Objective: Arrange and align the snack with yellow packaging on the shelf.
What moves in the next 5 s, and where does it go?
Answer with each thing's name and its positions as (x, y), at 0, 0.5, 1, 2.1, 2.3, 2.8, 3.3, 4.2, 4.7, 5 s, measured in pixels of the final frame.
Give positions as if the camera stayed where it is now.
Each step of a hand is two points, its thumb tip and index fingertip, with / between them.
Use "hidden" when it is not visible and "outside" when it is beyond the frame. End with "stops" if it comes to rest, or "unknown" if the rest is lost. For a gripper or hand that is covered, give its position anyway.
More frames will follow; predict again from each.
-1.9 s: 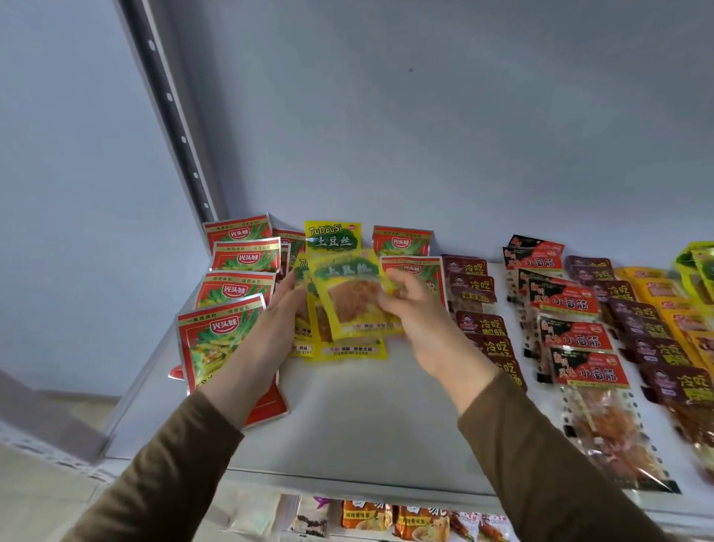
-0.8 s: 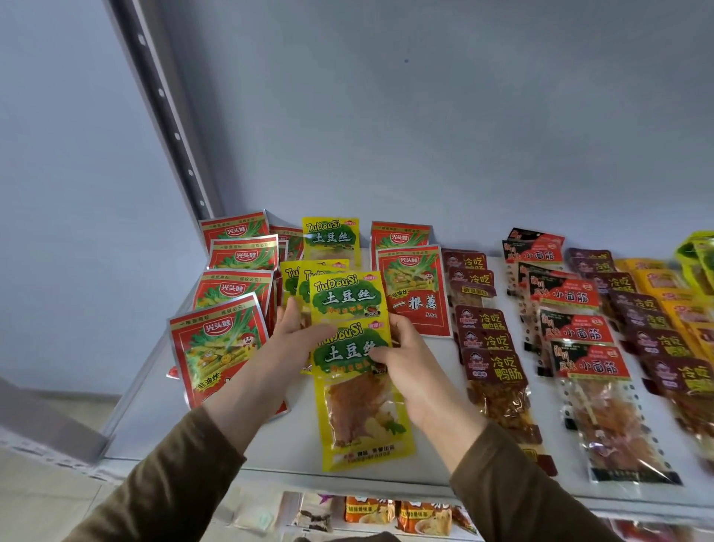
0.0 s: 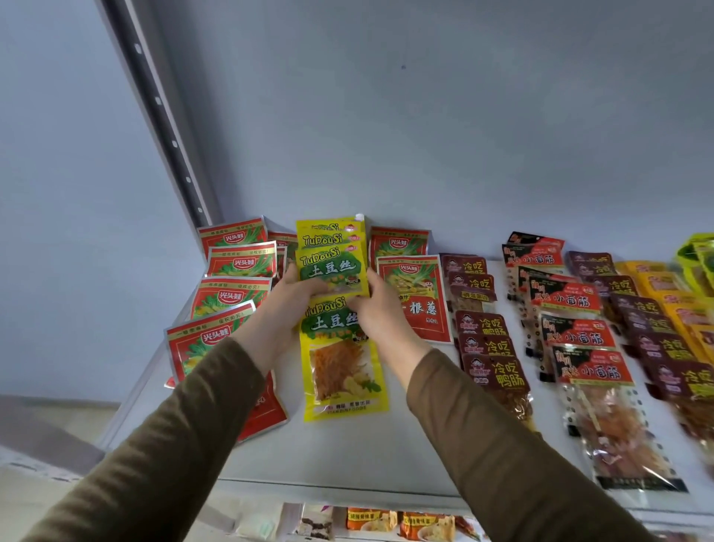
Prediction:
stack of yellow snack packets: (338, 313) (336, 302) (336, 308) (335, 316) (334, 317) (337, 329) (340, 323) (331, 328) stops
left hand: (332, 289)/(329, 264) (339, 270)/(306, 248) (337, 262)/(312, 244) (328, 269)/(323, 261) (320, 268)/(325, 263) (332, 327)/(314, 283) (334, 328)/(320, 277) (327, 317)/(312, 278) (322, 262)/(310, 250) (315, 261)/(308, 247)
right hand: (349, 298)/(354, 266) (348, 270)/(370, 244) (354, 255)/(368, 239) (350, 254)/(363, 245) (351, 254)/(348, 248) (352, 340)/(374, 293) (357, 322)/(375, 296) (346, 317)/(364, 286) (346, 265)/(362, 256) (354, 260)/(356, 255)

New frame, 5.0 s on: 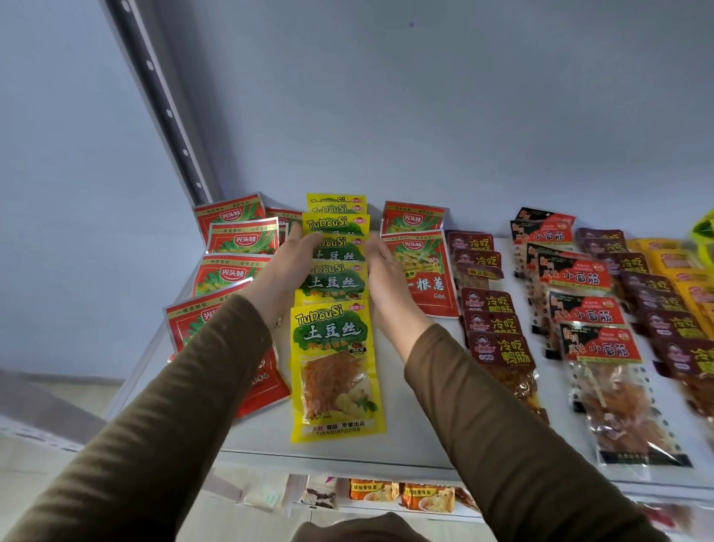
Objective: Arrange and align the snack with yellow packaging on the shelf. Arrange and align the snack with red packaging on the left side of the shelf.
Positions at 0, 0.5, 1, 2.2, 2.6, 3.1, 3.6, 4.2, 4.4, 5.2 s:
stack of yellow snack packets: (334, 302) (340, 307) (338, 308) (324, 289) stops
bunch of red snack packets: (203, 315) (203, 315) (203, 315) (208, 344) (226, 322) (426, 305) (420, 320) (424, 321) (422, 323) (417, 320)
stack of red snack packets: (241, 227) (241, 227) (241, 227) (241, 227) (241, 227) (241, 227) (241, 227) (241, 227) (241, 227) (251, 275)
left hand: (318, 237)/(311, 223) (326, 287)/(307, 258) (315, 284)/(305, 256) (207, 299)/(207, 294) (226, 273)/(225, 268) (390, 292)/(401, 274) (419, 311)/(417, 283) (439, 303)/(401, 261) (431, 295)/(426, 246) (233, 243)/(219, 231)
right hand: (358, 236)/(360, 231) (371, 292)/(374, 270) (370, 284)/(371, 260) (247, 303)/(247, 306) (240, 290)/(261, 280) (431, 276)/(442, 267) (425, 301)/(459, 254) (427, 288)/(441, 259) (437, 282)/(447, 251) (261, 249)/(278, 222)

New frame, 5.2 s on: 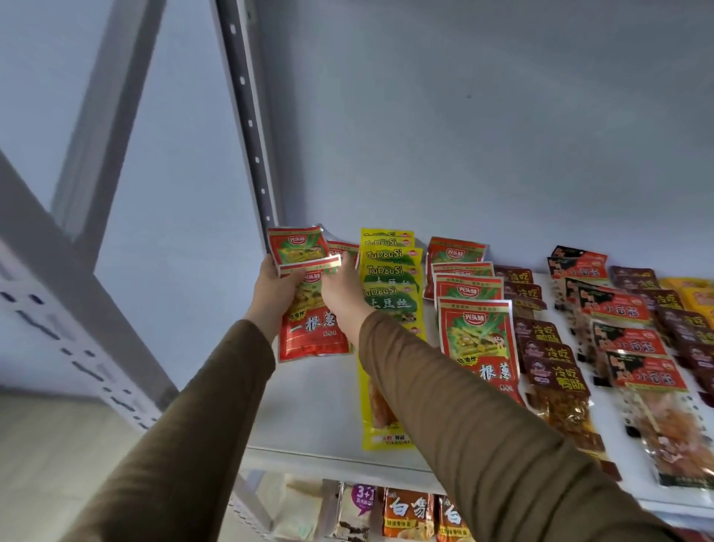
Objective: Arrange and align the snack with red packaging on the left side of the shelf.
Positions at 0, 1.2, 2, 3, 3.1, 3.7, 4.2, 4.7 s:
stack of yellow snack packets: (393, 302) (393, 302) (393, 302) (393, 302) (393, 302) (393, 302) (393, 302) (392, 321)
stack of red snack packets: (310, 300) (305, 339) (307, 331) (309, 326) (309, 326) (309, 326) (307, 324) (301, 326)
left hand: (305, 269)/(291, 258) (313, 302)/(301, 291) (305, 317)/(281, 286) (326, 316)/(313, 282) (326, 316)/(313, 282) (321, 308)/(287, 277) (311, 306)/(293, 275) (398, 386)/(397, 354)
right hand: (327, 275)/(339, 252) (316, 301)/(332, 281) (354, 267)/(328, 276) (347, 239)/(326, 261) (345, 238)/(324, 260) (352, 274)/(321, 284) (340, 286)/(353, 273) (405, 371)/(416, 340)

